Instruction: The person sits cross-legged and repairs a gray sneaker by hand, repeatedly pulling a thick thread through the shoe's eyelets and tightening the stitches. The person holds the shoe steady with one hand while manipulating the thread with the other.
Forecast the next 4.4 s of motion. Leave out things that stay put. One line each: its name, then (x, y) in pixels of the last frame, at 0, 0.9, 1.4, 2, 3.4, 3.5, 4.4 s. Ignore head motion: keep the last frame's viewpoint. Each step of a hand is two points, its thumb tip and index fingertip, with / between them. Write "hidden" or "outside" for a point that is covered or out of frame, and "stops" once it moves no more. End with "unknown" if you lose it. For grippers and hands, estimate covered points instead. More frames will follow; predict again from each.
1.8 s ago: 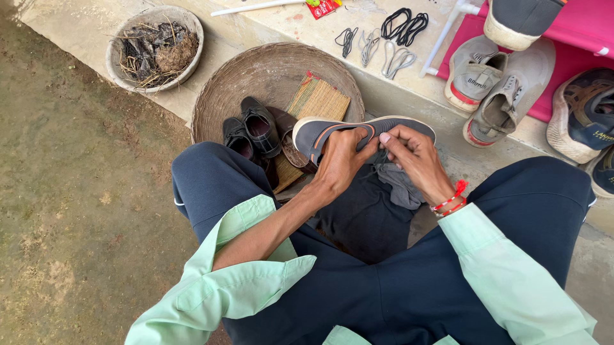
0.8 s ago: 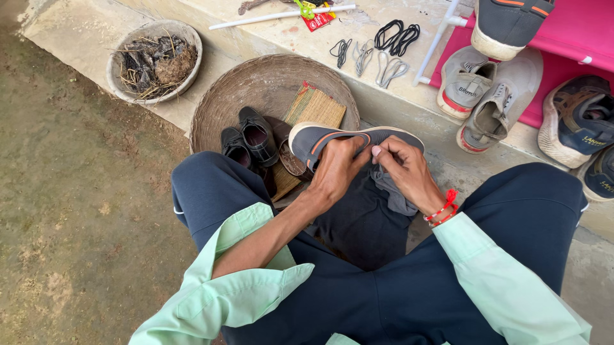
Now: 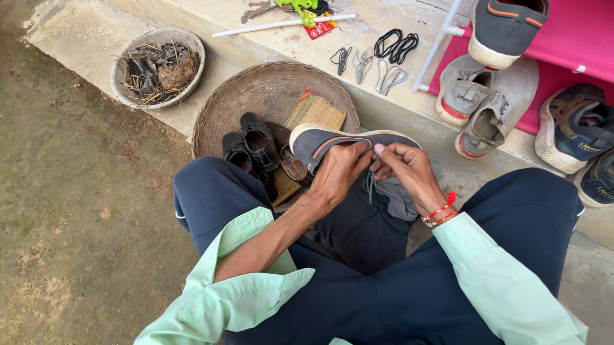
gray sneaker with orange insole: (355, 148) (355, 158) (354, 155) (362, 167) (364, 159) stops
gray shoelace: (371, 174) (391, 141) (383, 140) (383, 167) (377, 165) stops
left hand: (370, 155)/(361, 159) (367, 155)/(353, 160) (364, 150)/(346, 161) (374, 162)/(353, 172) (362, 145)/(364, 155) (361, 143)/(363, 156) (366, 145)/(359, 170)
right hand: (381, 148)/(375, 160) (424, 132)/(418, 141) (397, 142)/(404, 125) (389, 151)/(389, 150) (376, 159)/(381, 156) (376, 159)/(380, 156) (379, 155)/(385, 157)

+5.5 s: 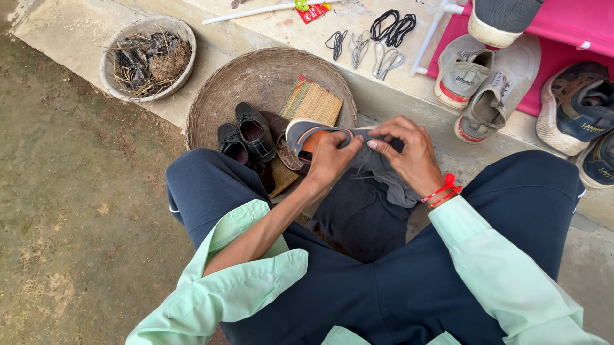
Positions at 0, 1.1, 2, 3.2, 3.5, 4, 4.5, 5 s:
gray sneaker with orange insole: (353, 146) (372, 191) (347, 127) (362, 137) (356, 132) (364, 144) (358, 137) (357, 138)
gray shoelace: (367, 153) (379, 130) (369, 134) (384, 133) (376, 131) (390, 129) (377, 137) (377, 138)
left hand: (359, 140)/(359, 149) (383, 170)/(381, 174) (352, 131)/(344, 118) (370, 149)/(359, 128) (366, 145)/(352, 127) (375, 156)/(358, 133) (368, 149)/(352, 131) (367, 150)/(350, 132)
right hand: (367, 144)/(371, 134) (392, 117)/(395, 115) (379, 142)/(383, 141) (388, 129)/(391, 128) (378, 137)/(383, 131) (396, 119)/(399, 118) (378, 140)/(385, 137) (377, 143)/(382, 134)

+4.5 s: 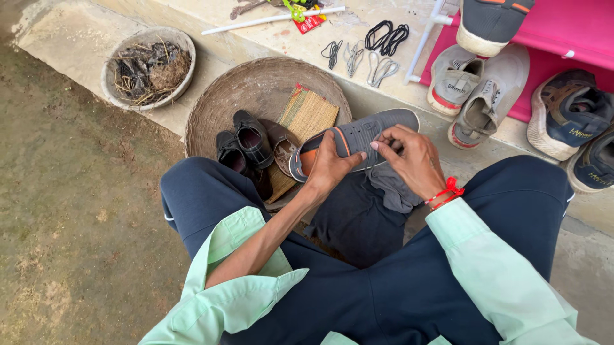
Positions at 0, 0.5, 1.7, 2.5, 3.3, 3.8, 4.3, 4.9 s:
gray shoelace: (373, 144) (374, 144) (378, 142) (393, 125) (388, 147) (389, 145) (392, 160) (396, 146)
right hand: (374, 146)/(381, 143) (373, 149)/(379, 140) (376, 147)/(382, 145) (399, 121)/(398, 121) (374, 155)/(376, 136) (377, 144)/(382, 139) (373, 160)/(372, 147) (379, 154)/(380, 135)

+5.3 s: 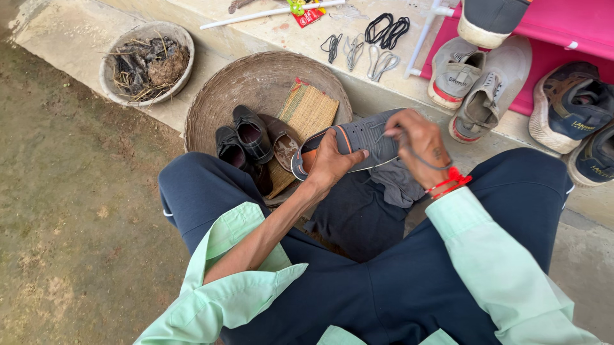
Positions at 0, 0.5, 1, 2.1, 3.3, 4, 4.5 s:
gray shoelace: (407, 146) (400, 152) (399, 157) (383, 164) (385, 168) (396, 156) (392, 160)
left hand: (368, 153)/(350, 135) (368, 155)/(353, 137) (369, 153)/(353, 137) (364, 143)/(345, 139) (356, 141)/(341, 137) (378, 158)/(355, 130) (377, 151)/(357, 131)
right hand: (402, 135)/(390, 127) (375, 151)/(376, 131) (398, 148)/(388, 135) (384, 141)/(380, 135) (370, 152)/(371, 146) (398, 140)/(389, 132) (394, 142)/(385, 138)

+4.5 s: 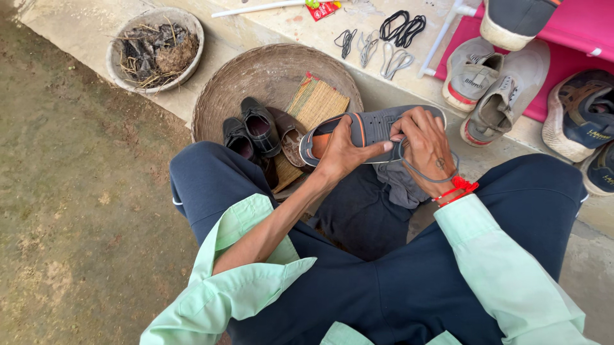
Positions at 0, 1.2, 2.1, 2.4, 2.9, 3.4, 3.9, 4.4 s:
gray sneaker with orange insole: (372, 135) (374, 136) (362, 140) (357, 140) (373, 140) (361, 131) (349, 116) (362, 122)
gray shoelace: (403, 157) (401, 156) (389, 156) (390, 155) (426, 131) (418, 131) (382, 107) (386, 123)
left hand: (388, 147)/(368, 126) (379, 132)/(363, 128) (374, 135)/(349, 127) (368, 138)/(348, 128) (391, 155)/(367, 127) (374, 131)/(348, 116) (354, 115)/(335, 106) (361, 117)/(356, 116)
right hand: (405, 139)/(397, 134) (412, 139)/(399, 134) (400, 143)/(388, 133) (376, 143)/(378, 137) (434, 101)/(426, 110) (404, 129)/(398, 131) (400, 178)/(393, 165) (396, 127)/(399, 117)

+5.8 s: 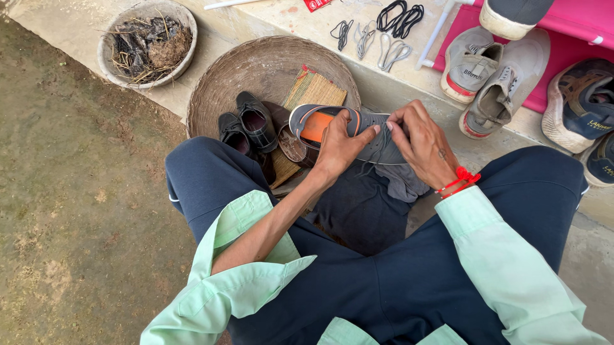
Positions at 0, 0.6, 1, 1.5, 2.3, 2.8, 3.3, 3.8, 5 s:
left hand: (377, 128)/(365, 126) (377, 139)/(357, 135) (381, 129)/(363, 139) (378, 133)/(354, 139) (375, 128)/(361, 137) (373, 130)/(364, 137) (370, 130)/(362, 137) (374, 133)/(360, 141) (373, 132)/(356, 139)
right hand: (391, 127)/(396, 121) (385, 135)/(393, 130) (395, 130)/(398, 129) (382, 141)/(391, 135) (386, 138)/(389, 129) (386, 133)/(387, 126) (395, 121)/(392, 122) (386, 138)/(388, 134) (382, 142)/(385, 134)

